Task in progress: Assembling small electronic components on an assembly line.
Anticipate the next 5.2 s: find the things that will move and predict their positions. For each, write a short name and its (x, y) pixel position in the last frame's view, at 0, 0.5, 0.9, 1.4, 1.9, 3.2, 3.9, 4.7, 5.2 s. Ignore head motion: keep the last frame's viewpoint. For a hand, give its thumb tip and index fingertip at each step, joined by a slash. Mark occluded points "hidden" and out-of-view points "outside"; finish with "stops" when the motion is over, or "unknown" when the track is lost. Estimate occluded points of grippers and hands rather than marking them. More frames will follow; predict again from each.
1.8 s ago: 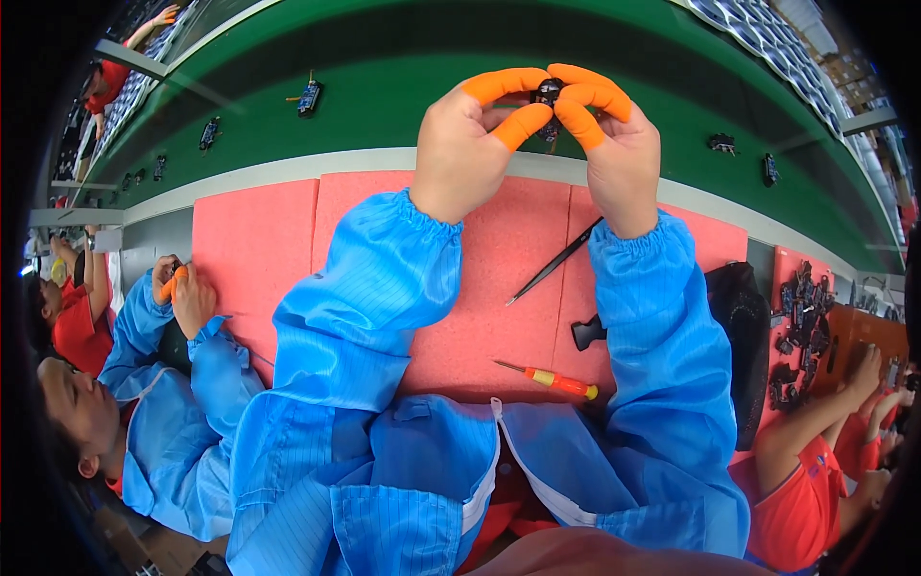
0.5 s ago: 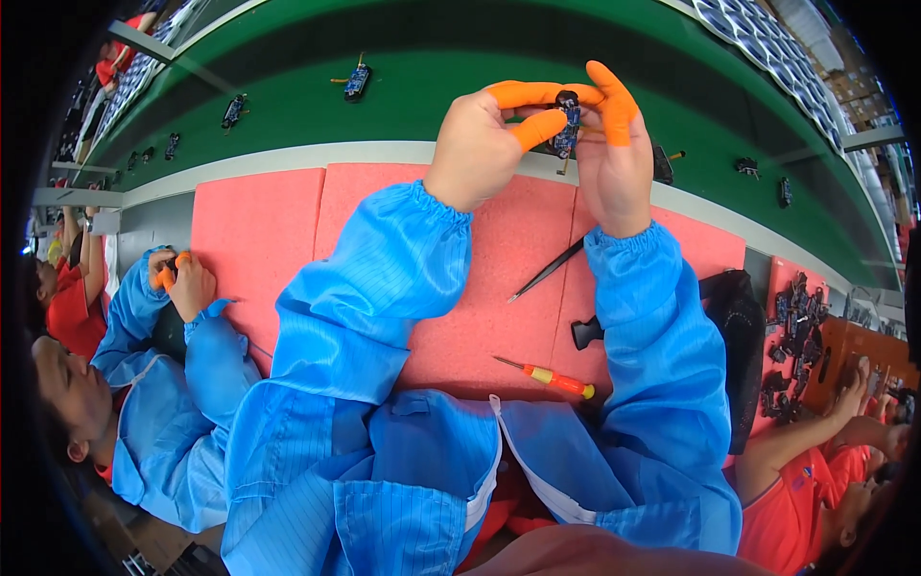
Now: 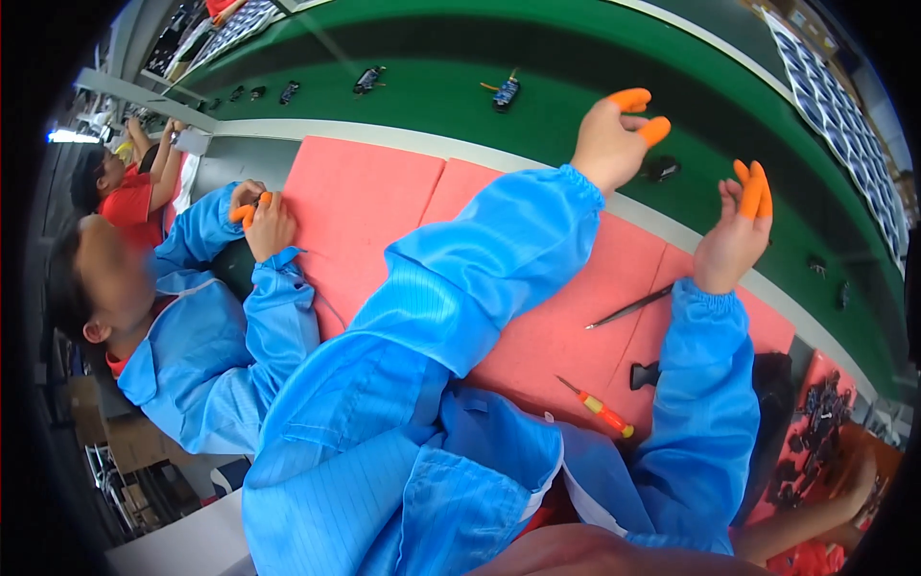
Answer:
small black module with blue circuit board: (368, 79) (397, 67) (700, 154) (717, 189) (723, 188) (712, 181) (708, 184) (694, 160) (699, 164)
left hand: (657, 126)/(644, 102) (402, 77)/(390, 54) (652, 154)/(639, 117) (675, 192)/(673, 146) (684, 198)/(687, 149) (677, 191)/(689, 148) (668, 191)/(683, 154) (657, 163)/(653, 111) (656, 176)/(659, 145)
right hand: (746, 185)/(747, 164) (688, 168)/(690, 146) (658, 183)/(662, 165) (682, 167)/(692, 146) (700, 168)/(708, 147) (693, 180)/(703, 154) (687, 174)/(697, 150) (680, 170)/(690, 153) (683, 175)/(692, 162)

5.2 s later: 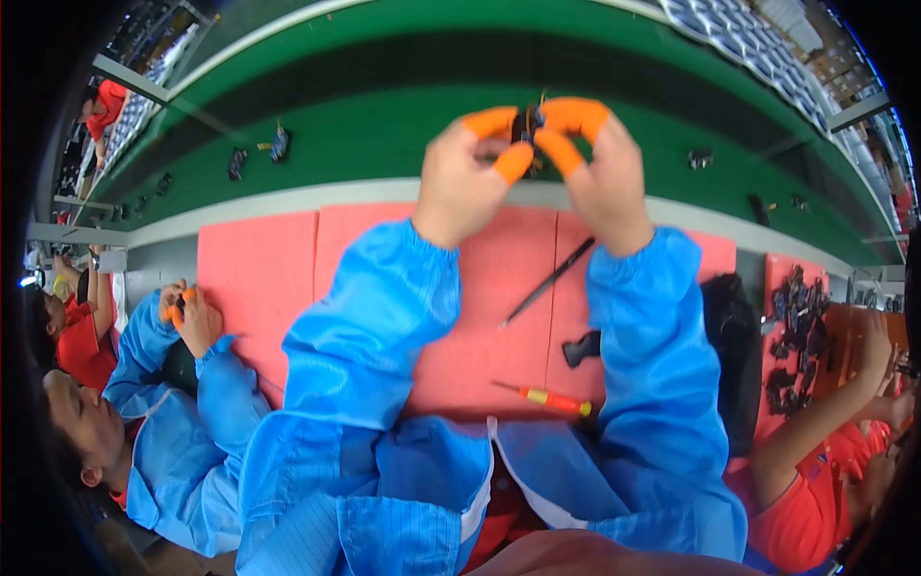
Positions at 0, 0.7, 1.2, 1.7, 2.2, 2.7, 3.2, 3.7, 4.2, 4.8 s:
small black module with blue circuit board: (527, 132) (535, 161) (527, 135) (530, 130) (532, 130) (546, 126) (531, 126) (531, 121) (527, 116) (520, 115)
left hand: (520, 153)/(515, 119) (525, 151)/(543, 136) (517, 134)/(526, 113) (526, 142)/(526, 108) (531, 150)/(524, 110) (536, 152)/(534, 112) (533, 147)/(535, 116) (531, 145)/(529, 107) (529, 147)/(523, 109) (517, 145)/(513, 106)

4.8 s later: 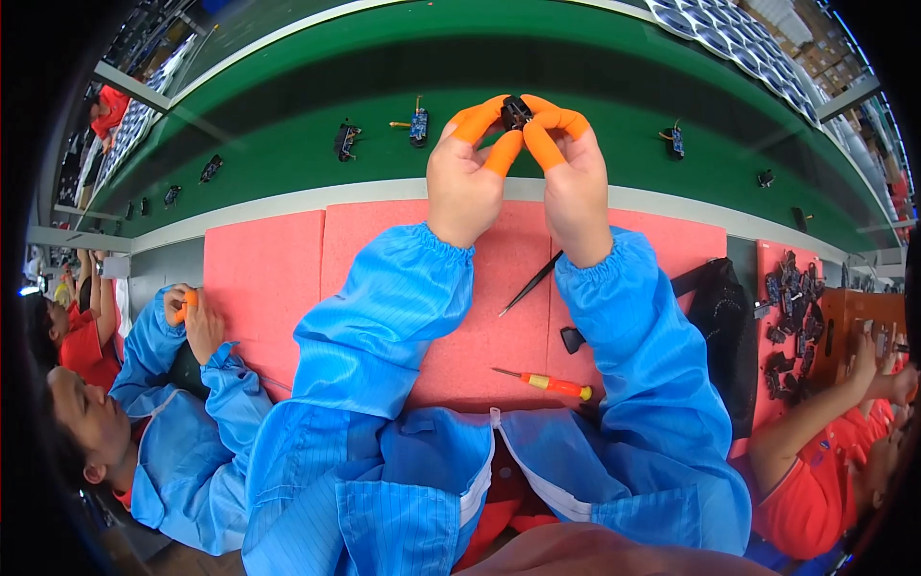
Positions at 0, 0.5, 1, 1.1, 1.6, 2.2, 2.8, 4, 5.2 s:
small black module with blue circuit board: (515, 114) (525, 123) (535, 135) (532, 132) (681, 161) stops
small black module with blue circuit board: (347, 140) (347, 140) (347, 140) (347, 140) (347, 140) (468, 107) (523, 128) (542, 132) (532, 133)
left hand: (513, 141)/(508, 105) (523, 149)/(522, 114) (513, 133)/(522, 110) (515, 133)/(520, 109) (437, 124)/(412, 89) (464, 121)/(449, 93) (518, 150)/(516, 109) (522, 163)/(528, 120) (524, 146)/(531, 113)
right hand: (533, 128)/(532, 114) (541, 131)/(534, 108) (562, 119)/(536, 102) (555, 120)/(535, 104) (593, 120)/(595, 107) (551, 132)/(550, 112) (532, 139)/(536, 115) (544, 150)/(554, 106) (538, 136)/(543, 118)

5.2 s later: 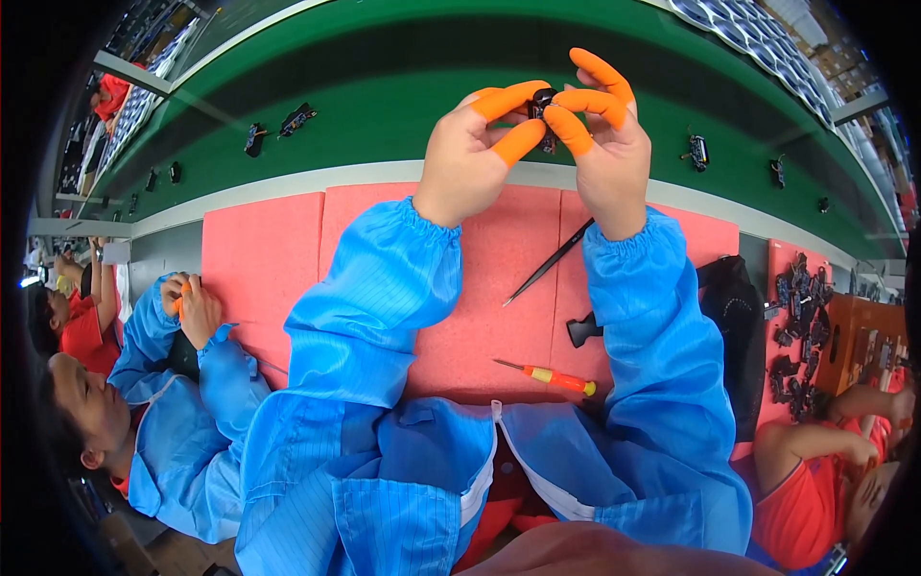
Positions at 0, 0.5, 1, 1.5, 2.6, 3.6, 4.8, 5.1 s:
small black module with blue circuit board: (544, 114) (545, 113) (542, 114) (544, 125) hidden hidden (686, 144) (686, 144)
small black module with blue circuit board: (296, 120) (296, 120) (296, 120) (296, 120) (544, 118) (544, 107) (531, 106) (534, 108)
right hand: (550, 120)/(555, 101) (557, 121)/(559, 88) (552, 122)/(557, 84) (548, 120)/(553, 86) (554, 112)/(566, 84) (569, 107)/(569, 90) (570, 105)/(566, 83) (571, 105)/(574, 76)

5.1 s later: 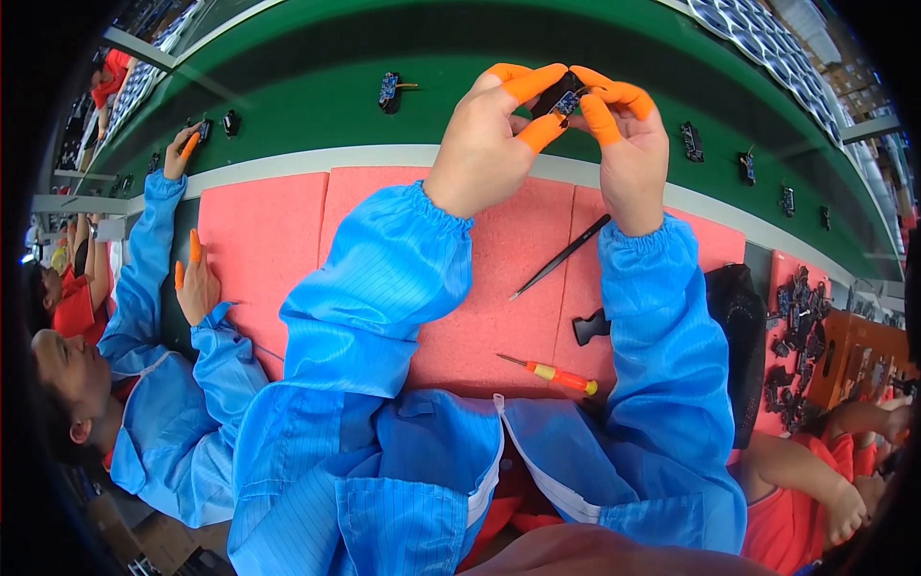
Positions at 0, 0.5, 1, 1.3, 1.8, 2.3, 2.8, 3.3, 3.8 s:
small black module with blue circuit board: (561, 98) (558, 107) (532, 74) (564, 100) (576, 112) (578, 112) (567, 101) (561, 101) (555, 91)
left hand: (548, 126)/(558, 78) (539, 130)/(559, 85) (549, 103)/(534, 54) (561, 126)/(558, 76) (573, 141)/(577, 91) (576, 139)/(576, 86) (558, 130)/(563, 80) (568, 134)/(571, 82) (560, 123)/(569, 72)
right hand: (592, 99)/(596, 70) (578, 112)/(591, 74) (581, 109)/(567, 78) (599, 97)/(599, 67) (586, 115)/(594, 82) (592, 110)/(596, 83) (590, 100)/(578, 64) (592, 108)/(604, 84) (594, 95)/(597, 67)

